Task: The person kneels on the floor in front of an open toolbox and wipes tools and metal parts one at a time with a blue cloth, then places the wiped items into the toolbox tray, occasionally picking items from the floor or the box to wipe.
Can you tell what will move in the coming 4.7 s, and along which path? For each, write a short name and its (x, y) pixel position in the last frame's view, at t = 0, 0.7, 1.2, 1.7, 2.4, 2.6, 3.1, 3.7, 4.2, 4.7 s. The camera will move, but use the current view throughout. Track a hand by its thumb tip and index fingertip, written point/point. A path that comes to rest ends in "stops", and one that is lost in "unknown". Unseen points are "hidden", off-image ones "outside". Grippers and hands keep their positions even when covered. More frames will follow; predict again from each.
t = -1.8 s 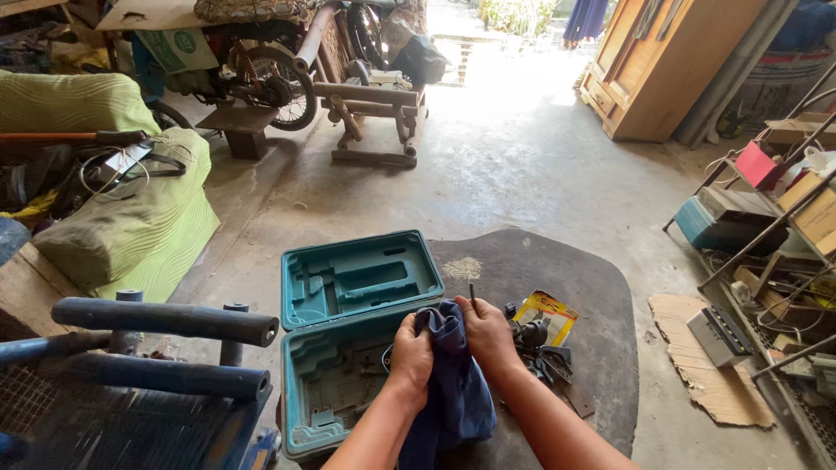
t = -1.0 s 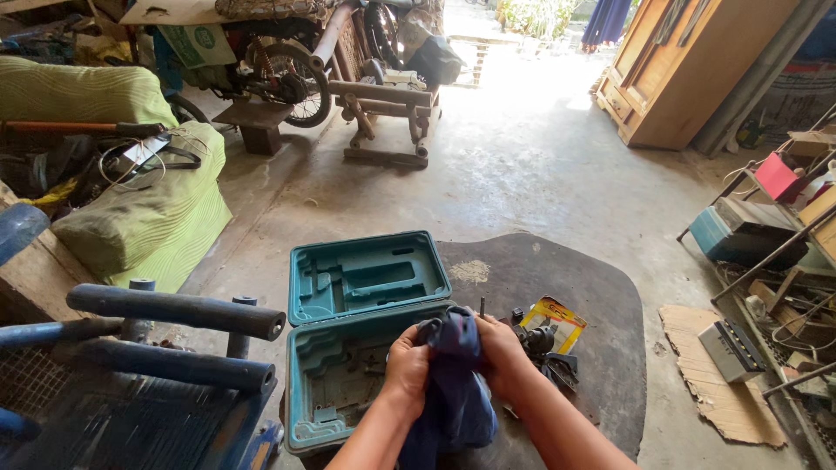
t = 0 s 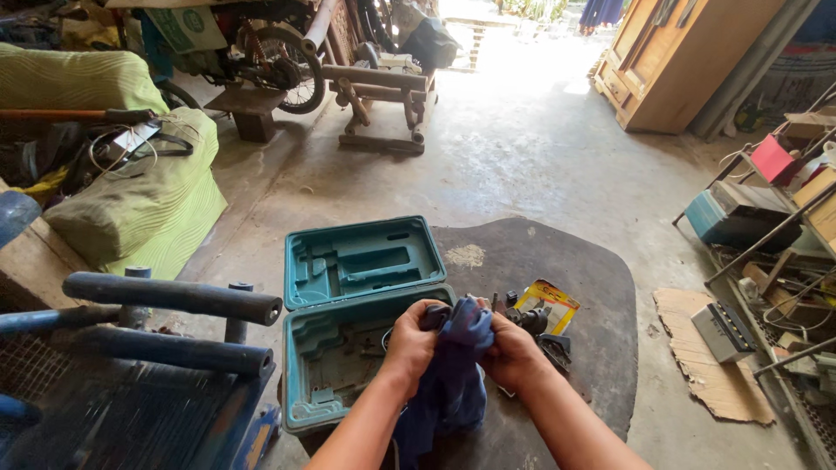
blue cloth: (452, 373) (452, 368) (456, 368) (448, 371) (446, 384) (453, 388) (471, 368) (473, 374) (460, 368) (455, 369)
thin screwdriver: (494, 303) (507, 293) (506, 295) (503, 284) (472, 300) (472, 299) (487, 291) (477, 287) (495, 284) (497, 295)
left hand: (451, 328)/(451, 312) (440, 317)/(443, 302) (454, 320)/(451, 305) (458, 322)/(452, 311) (444, 330)/(452, 314) (455, 331)/(464, 312) (453, 325)/(469, 298) (464, 331)/(473, 308) (443, 312)/(445, 293) (434, 306)/(434, 284)
right hand: (481, 297)/(479, 315) (494, 285)/(484, 300) (492, 299)/(487, 304) (487, 285)/(477, 289) (460, 314)/(460, 316) (468, 315)/(466, 321) (474, 293)/(470, 305) (465, 293)/(460, 301) (483, 283)/(476, 293) (469, 298)/(467, 294)

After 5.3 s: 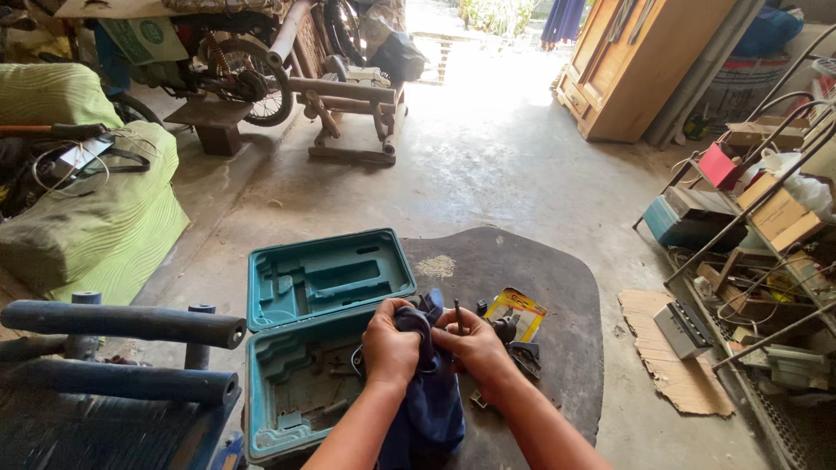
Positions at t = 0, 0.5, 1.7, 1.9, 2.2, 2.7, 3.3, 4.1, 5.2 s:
blue cloth: (428, 389) (430, 384) (444, 382) (444, 382) (441, 388) (440, 374) (462, 378) (461, 406) (453, 384)
thin screwdriver: (458, 317) (462, 307) (468, 308) (470, 311) (453, 296) (481, 303) (486, 327) (492, 356) (517, 338)
left hand: (410, 331)/(409, 311) (423, 318)/(419, 295) (420, 327)/(427, 312) (415, 333)/(422, 317) (423, 329)/(432, 311) (435, 319)/(452, 319) (457, 331)/(461, 319) (453, 374)/(467, 376) (446, 337)/(456, 339)
right hand: (431, 330)/(436, 330) (443, 324)/(444, 325) (447, 307)/(447, 318) (448, 307)/(446, 317) (439, 308)/(442, 313) (460, 302)/(456, 309) (486, 346)/(483, 352) (477, 363)/(473, 374) (504, 334)/(490, 341)

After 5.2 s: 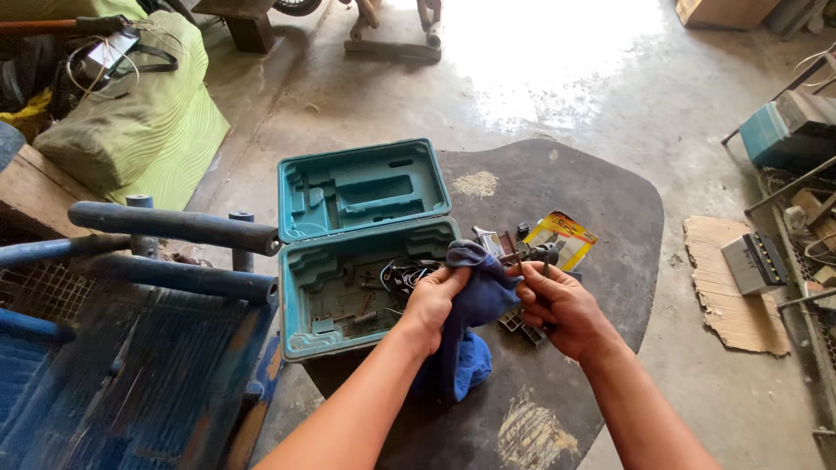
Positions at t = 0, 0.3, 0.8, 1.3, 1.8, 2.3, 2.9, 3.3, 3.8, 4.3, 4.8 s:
blue cloth: (470, 313) (476, 315) (482, 308) (465, 333) (473, 333) (457, 358) (414, 345) (397, 341) (386, 336) stops
thin screwdriver: (546, 272) (546, 274) (540, 281) (561, 321) (551, 320) (538, 319) (458, 314) (420, 307) (398, 308) (402, 302) (403, 301)
short metal tube: (511, 260) (505, 267) (514, 260) (523, 324) hidden hidden hidden hidden hidden hidden hidden
left hand: (467, 265)/(478, 267) (471, 260)/(484, 259) (484, 259)/(496, 260) (453, 285)/(465, 288) (463, 295)/(477, 297) (404, 319)/(406, 316) (305, 284)/(312, 281) (320, 308)/(323, 303) (342, 305)/(346, 303) (340, 308)/(337, 307) (350, 294)/(345, 296)
right hand: (531, 267)/(514, 273) (528, 270)/(513, 270) (526, 278)/(513, 272) (545, 318)/(541, 324) (500, 298)/(491, 297) (522, 320)/(527, 340) (448, 297)/(445, 304) (411, 292)/(409, 300) (385, 298)/(386, 293) stops

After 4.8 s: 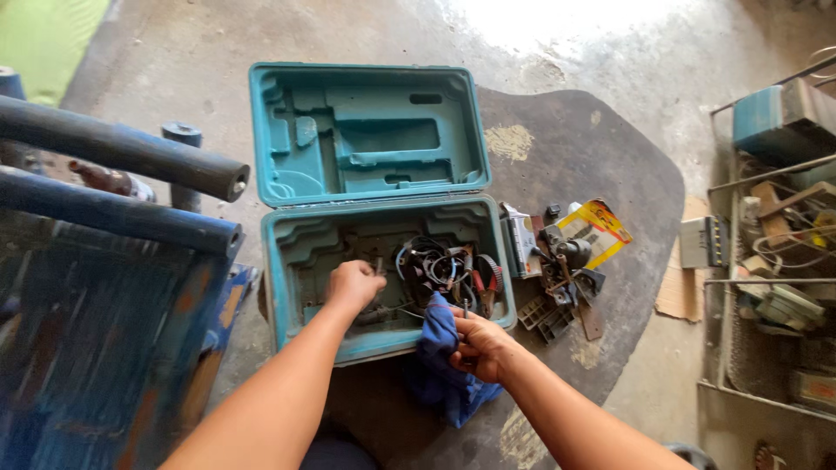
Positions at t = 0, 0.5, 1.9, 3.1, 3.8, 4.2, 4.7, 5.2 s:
blue cloth: (441, 366) (469, 362) (579, 438) (622, 423) (618, 439) (581, 450) (592, 452) (558, 426)
thin screwdriver: (465, 319) hidden (668, 346) (776, 347) outside hidden hidden hidden
flat metal tool piece: (379, 268) (429, 275) hidden hidden (606, 285) hidden hidden hidden
left hand: (381, 283)/(372, 282) (434, 279)/(430, 279) (637, 367)/(649, 359) (716, 325)/(695, 284) (651, 300)/(643, 267) (643, 334)/(619, 302) (662, 333)/(643, 312) (595, 278)/(578, 260)
right hand: (445, 315)/(443, 310) (483, 304)/(480, 318) (641, 357)/(619, 347) (731, 349)/(708, 349) (809, 417)/(766, 392) (686, 378)/(650, 353) (703, 353)/(655, 328) (647, 343)/(614, 322)

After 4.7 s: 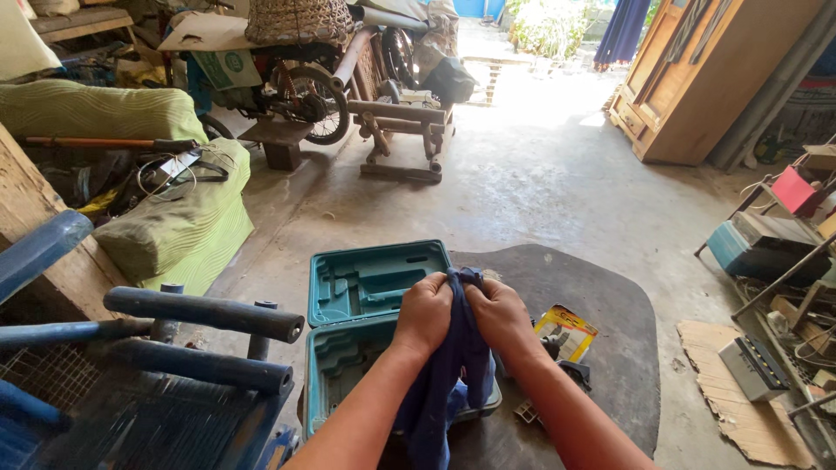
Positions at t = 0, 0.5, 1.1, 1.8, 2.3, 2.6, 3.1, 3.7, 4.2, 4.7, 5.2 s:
blue cloth: (452, 363) (439, 360) (434, 370) (460, 358) (460, 351) (457, 346) (455, 353) (452, 362) (454, 368) (447, 376) (468, 378)
thin screwdriver: hidden hidden hidden (501, 279) (518, 296) (528, 306) (511, 295) (502, 297) (504, 293) (522, 296) (496, 309)
flat metal tool piece: hidden hidden hidden hidden (473, 294) (469, 290) (465, 292) (473, 299) (480, 305) (477, 316) (499, 332)
left hand: (447, 280)/(452, 282) (426, 271)/(430, 273) (422, 285)/(429, 286) (451, 273)/(463, 278) (440, 268)/(453, 272) (435, 264)/(449, 269) (443, 269)/(451, 278) (446, 276)/(459, 282) (455, 281)/(466, 285) (449, 286)/(457, 288) (462, 294)/(466, 296)
right hand: (465, 283)/(457, 286) (442, 285)/(441, 289) (441, 313)/(437, 316) (486, 274)/(469, 289) (492, 305)/(498, 314) (504, 310)/(506, 317) (494, 290)/(492, 309) (485, 301)/(485, 311) (483, 298)/(476, 300) (493, 299)/(492, 313) (475, 319)/(479, 330)

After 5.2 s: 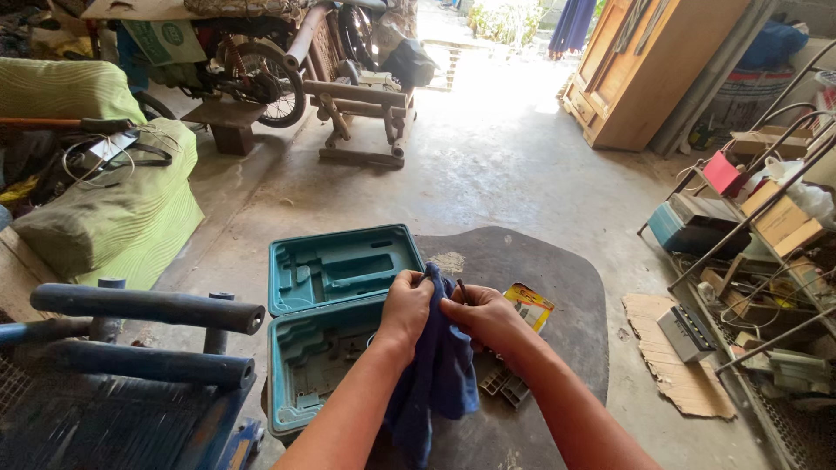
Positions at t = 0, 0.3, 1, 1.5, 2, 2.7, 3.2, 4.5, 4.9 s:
blue cloth: (436, 360) (433, 372) (406, 405) (429, 389) (430, 378) (404, 357) (406, 358) (466, 330) (454, 328)
flat metal tool piece: (465, 314) (475, 322) (495, 335) hidden hidden hidden hidden hidden hidden
small metal bracket: hidden hidden hidden hidden (302, 394) (313, 367) (320, 349) hidden (434, 256)
left hand: (429, 278)/(433, 281) (430, 292)/(430, 298) (401, 347)/(411, 353) (416, 310)/(425, 311) (391, 346)/(394, 342) (312, 380)/(315, 372) (317, 368)/(316, 368) (467, 307)/(481, 307) (441, 278)/(445, 269)
right hand: (442, 302)/(446, 312) (440, 309)/(446, 329) (503, 338)/(500, 356) (455, 361)/(460, 376) (477, 346)/(480, 377) (426, 329)/(424, 349) (431, 333)/(422, 352) (478, 279)/(472, 280) (468, 274)/(458, 283)

